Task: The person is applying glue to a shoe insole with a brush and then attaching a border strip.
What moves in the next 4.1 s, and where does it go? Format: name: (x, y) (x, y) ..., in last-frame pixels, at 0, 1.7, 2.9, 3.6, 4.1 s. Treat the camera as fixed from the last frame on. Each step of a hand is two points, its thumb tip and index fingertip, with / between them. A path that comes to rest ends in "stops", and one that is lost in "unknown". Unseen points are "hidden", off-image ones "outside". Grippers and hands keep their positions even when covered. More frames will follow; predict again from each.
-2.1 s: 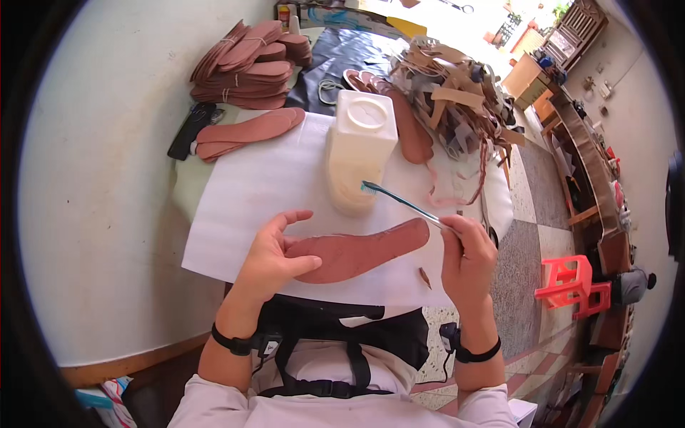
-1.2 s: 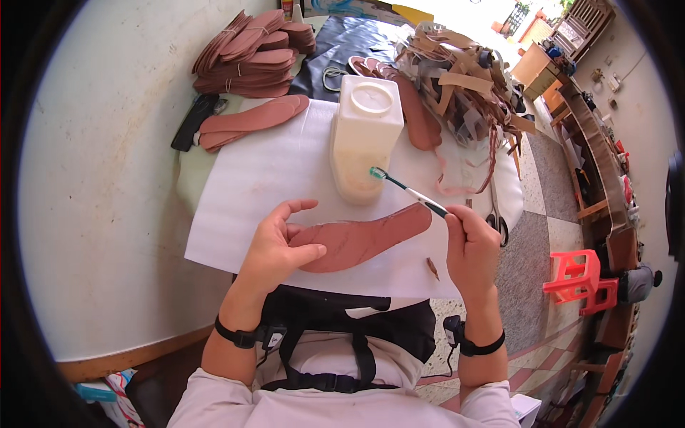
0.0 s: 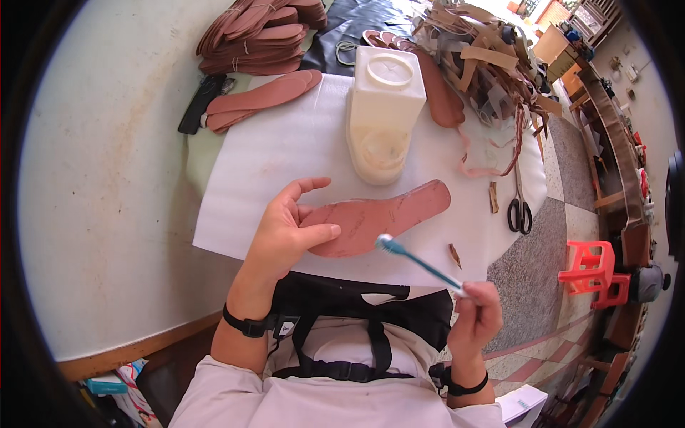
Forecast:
reddish-brown shoe insole: (375, 219) (378, 215) (380, 224) (292, 193) (336, 166)
teal and white toothbrush: (424, 265) (479, 235) (431, 235) (492, 238) (502, 238)
left hand: (335, 228)/(325, 184) (326, 229)/(319, 180) (331, 236)/(324, 183) (274, 177)/(247, 102) (348, 205)/(312, 149)
right hand: (466, 295)/(466, 286) (495, 277)/(499, 269) (462, 275)/(467, 267) (506, 286)/(509, 275) (512, 287)/(517, 276)

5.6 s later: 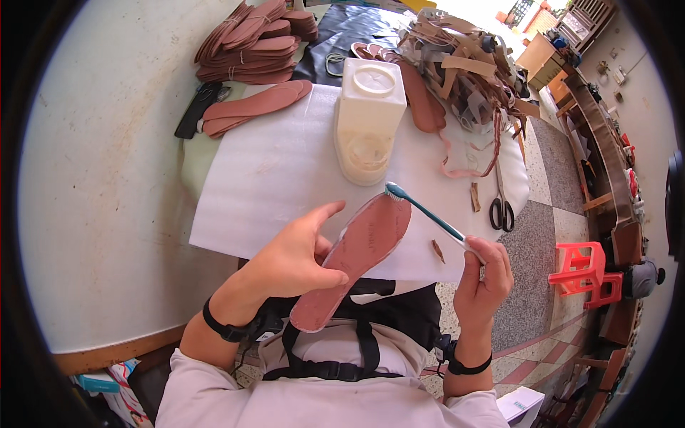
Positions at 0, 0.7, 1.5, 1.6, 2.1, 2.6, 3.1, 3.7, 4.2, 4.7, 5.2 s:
reddish-brown shoe insole: (353, 257) (333, 246) (334, 245) (333, 246) (333, 244) (328, 245) (330, 248) (337, 246) (337, 247) (336, 246) (327, 240)
teal and white toothbrush: (431, 216) (430, 175) (420, 170) (421, 170) (433, 211) (425, 218) (427, 208) (429, 196) (433, 200) (436, 201) (437, 206)
left hand: (341, 277)/(337, 208) (324, 270)/(315, 209) (325, 270)/(317, 212) (324, 270)/(317, 212) (323, 269)/(319, 212) (317, 269)/(323, 215) (319, 270)/(325, 217) (322, 273)/(323, 217) (324, 273)/(326, 216) (323, 272)/(327, 217) (317, 266)/(324, 215)
right hand: (468, 250)/(470, 242) (468, 207)/(469, 199) (455, 195)/(455, 191) (456, 196)/(456, 192) (476, 238)/(474, 228) (464, 244)/(464, 236) (466, 239)/(467, 231) (466, 230)/(467, 221) (468, 233)/(470, 225) (471, 233)/(473, 223) (470, 237)/(471, 229)

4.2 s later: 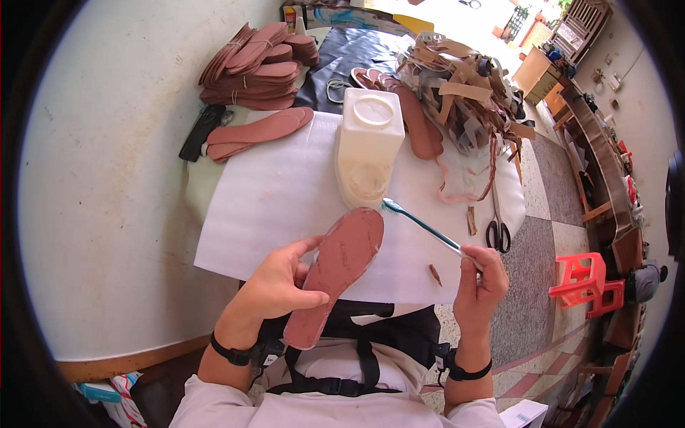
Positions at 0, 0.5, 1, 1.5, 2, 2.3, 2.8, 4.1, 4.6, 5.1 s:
reddish-brown shoe insole: (337, 272) (336, 271) (328, 265) (321, 258) (319, 260) (317, 260) stops
teal and white toothbrush: (428, 228) (431, 229) (432, 234) (434, 238) (406, 241) (429, 206) (405, 193) stops
pink border strip: (490, 181) (490, 181) (490, 181) (490, 181) (490, 181) (490, 181) (490, 181) (504, 185) (485, 181) (500, 168)
left hand: (325, 297)/(327, 242) (324, 296)/(327, 243) (318, 290)/(325, 240) (313, 283)/(325, 242) (312, 285)/(325, 242) (308, 285)/(322, 245) (305, 281)/(316, 243) stops
right hand: (463, 257)/(464, 249) (466, 256)/(468, 248) (465, 260)/(466, 253) (463, 261)/(464, 254) (453, 255)/(453, 249) (465, 230)/(462, 225) (429, 217)/(431, 207) (505, 171)/(502, 180) (495, 176)/(492, 175) (502, 154)/(495, 163)

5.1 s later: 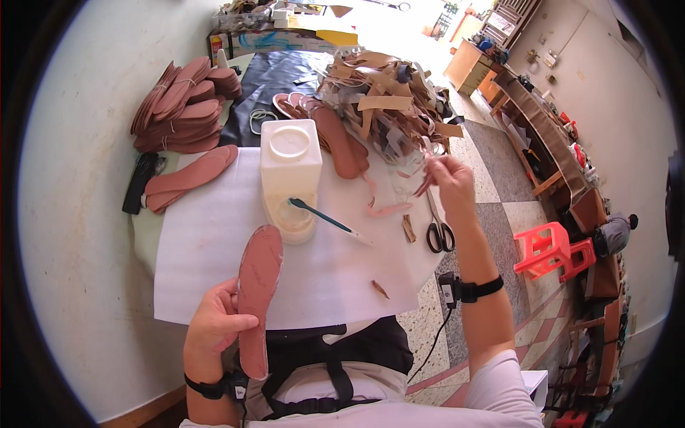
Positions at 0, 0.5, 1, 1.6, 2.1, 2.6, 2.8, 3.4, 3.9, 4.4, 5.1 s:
reddish-brown shoe insole: (257, 296) (256, 297) (256, 297) (257, 297) (256, 297) (261, 297) (264, 297) (302, 290) (312, 297) (317, 301) (318, 297)
pink border strip: (428, 173) (430, 168) (385, 193) (389, 206) (438, 206) (433, 234) (431, 231) (427, 269) (410, 269) (393, 270) (366, 259)
left hand: (255, 321)/(258, 282) (255, 322)/(258, 282) (253, 323)/(257, 280) (256, 320)/(259, 280) (256, 321)/(258, 280) (265, 324)/(260, 280) (273, 327)/(263, 277) (308, 324)/(297, 275) (317, 331)/(304, 281) (320, 332)/(307, 282) (321, 328)/(306, 281)
right hand: (430, 158)/(424, 168) (432, 163)/(427, 175) (373, 200)/(386, 200) (388, 218)/(394, 213) (453, 211)/(454, 209) (436, 252)/(438, 231) (434, 249)/(439, 236) (425, 230)/(417, 221) (396, 230)/(378, 227) (388, 230)/(359, 241) (370, 244)/(346, 253)

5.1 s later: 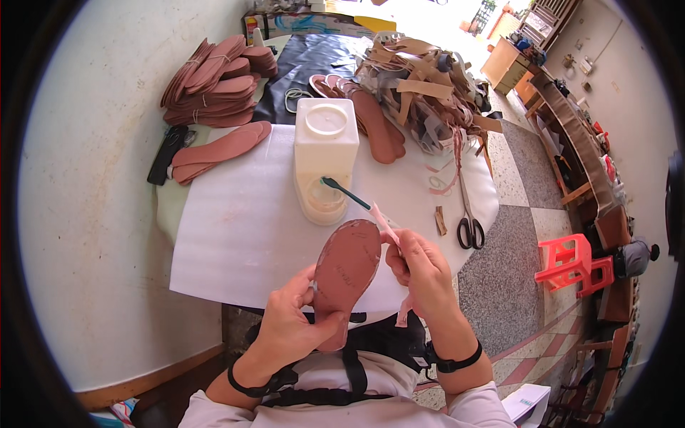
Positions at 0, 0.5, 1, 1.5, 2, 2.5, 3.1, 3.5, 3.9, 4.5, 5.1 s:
right hand: (403, 231)/(376, 239) (400, 233)/(375, 247) (394, 237)/(372, 234) (397, 240)/(384, 230) (401, 238)/(383, 231) (398, 244)/(382, 231) (397, 242)/(382, 235) (403, 231)/(390, 232) (400, 234)/(387, 234) (398, 236)/(390, 232) (409, 230)/(398, 229)

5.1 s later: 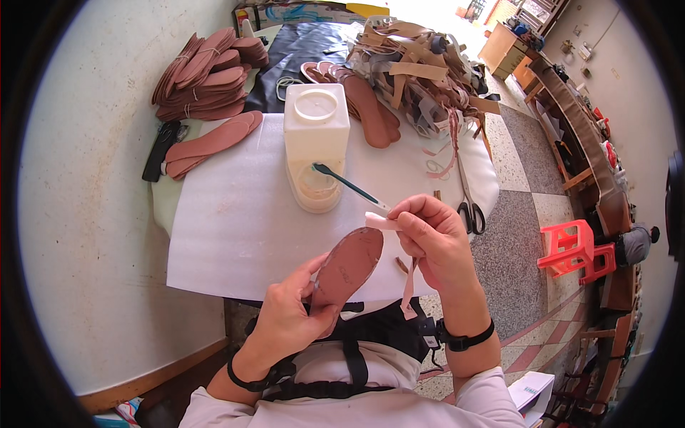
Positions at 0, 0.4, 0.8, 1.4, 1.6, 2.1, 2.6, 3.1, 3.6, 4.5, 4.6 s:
reddish-brown shoe insole: (344, 279) (344, 280) (345, 280) (346, 280) (345, 280) (345, 284) (337, 301) (334, 301) (325, 295) (311, 286) (309, 284)
pink border strip: (390, 225) (387, 229) (384, 232) (379, 233) (378, 232) (379, 239) (364, 257) (360, 262) (363, 265) (346, 264) (343, 264)
left hand: (335, 310)/(328, 258) (334, 310)/(329, 259) (336, 311)/(329, 259) (336, 310)/(329, 259) (336, 311)/(329, 259) (335, 313)/(330, 258) (364, 278)/(365, 233) (347, 267)/(346, 256) (316, 257)/(315, 253) (309, 234)/(307, 237) (310, 234)/(307, 236)
right hand: (404, 215)/(393, 214) (398, 221)/(387, 221) (395, 225)/(385, 224) (386, 231)/(383, 227) (384, 231)/(383, 229) (383, 241)/(387, 243) (370, 263)/(381, 257) (363, 266)/(372, 260) (381, 256)/(380, 249) (355, 273)/(354, 270) (351, 273)/(350, 272)

